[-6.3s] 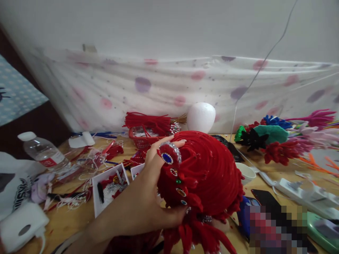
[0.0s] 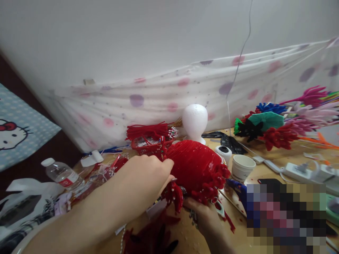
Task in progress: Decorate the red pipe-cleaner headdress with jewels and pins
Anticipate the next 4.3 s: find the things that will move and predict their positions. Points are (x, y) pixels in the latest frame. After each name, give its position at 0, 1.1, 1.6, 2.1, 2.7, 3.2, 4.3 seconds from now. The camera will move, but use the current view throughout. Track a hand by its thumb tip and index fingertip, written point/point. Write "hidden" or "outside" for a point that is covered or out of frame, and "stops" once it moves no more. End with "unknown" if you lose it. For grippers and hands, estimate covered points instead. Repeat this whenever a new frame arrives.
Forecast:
red pipe-cleaner headdress: (193, 171) (194, 170) (193, 170) (190, 173) (183, 170) (186, 172) (187, 173)
left hand: (169, 172)/(165, 173) (178, 168)/(173, 176) (164, 198)/(157, 211) (99, 158)/(105, 154) (169, 181)/(171, 177) (171, 168)/(178, 173) (153, 160)/(163, 170)
right hand: (182, 199)/(179, 190) (182, 193)/(181, 185) (185, 191)/(183, 186) (195, 192)/(196, 178) (188, 192)/(187, 184) (186, 192)/(181, 185) (186, 194)/(184, 194)

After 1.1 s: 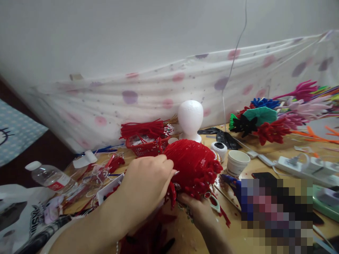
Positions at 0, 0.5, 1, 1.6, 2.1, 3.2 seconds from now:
red pipe-cleaner headdress: (190, 169) (189, 168) (185, 172) (178, 170) (181, 172) (183, 172)
left hand: (173, 168)/(168, 177) (159, 200)/(151, 214) (90, 160)/(96, 155) (163, 183)/(165, 179) (165, 169)/(173, 175) (144, 162)/(155, 174)
right hand: (178, 193)/(176, 184) (181, 190)/(179, 186) (191, 191)/(191, 177) (183, 192)/(183, 184) (182, 191)/(176, 184) (182, 193)/(180, 194)

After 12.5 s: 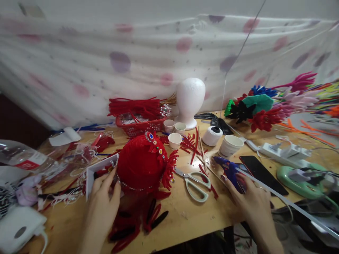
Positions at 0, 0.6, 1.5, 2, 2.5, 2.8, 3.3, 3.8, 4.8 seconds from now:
blue hot glue gun: (233, 171) (247, 170) (204, 176) (203, 175) (204, 175) (205, 175) (201, 176) (197, 175) (192, 177)
left hand: (117, 181)/(116, 166) (149, 157)/(150, 148) (155, 153)/(159, 152) stops
right hand: (227, 177)/(233, 176) (228, 175)/(234, 175) (191, 174)/(187, 165) (189, 175)/(185, 166) (189, 175)/(186, 166) (189, 175)/(186, 165) (189, 176)/(186, 167) (187, 174)/(185, 166) (186, 175)/(185, 167)

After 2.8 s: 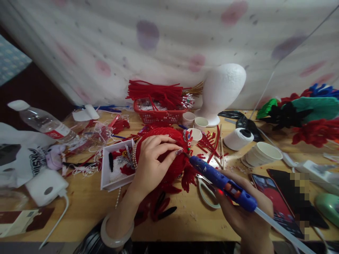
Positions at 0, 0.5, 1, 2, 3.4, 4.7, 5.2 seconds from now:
red pipe-cleaner headdress: (163, 156) (163, 155) (163, 156) (168, 158) (181, 160) (184, 154) (184, 153)
blue hot glue gun: (225, 183) (222, 183) (219, 181) (218, 181) (248, 191) (221, 155) (221, 158)
right hand: (215, 184)/(214, 172) (213, 184)/(212, 174) (211, 182)/(211, 173) (210, 182)/(211, 173) (232, 187)/(239, 179) (220, 159)/(219, 163) (220, 162)/(217, 161)

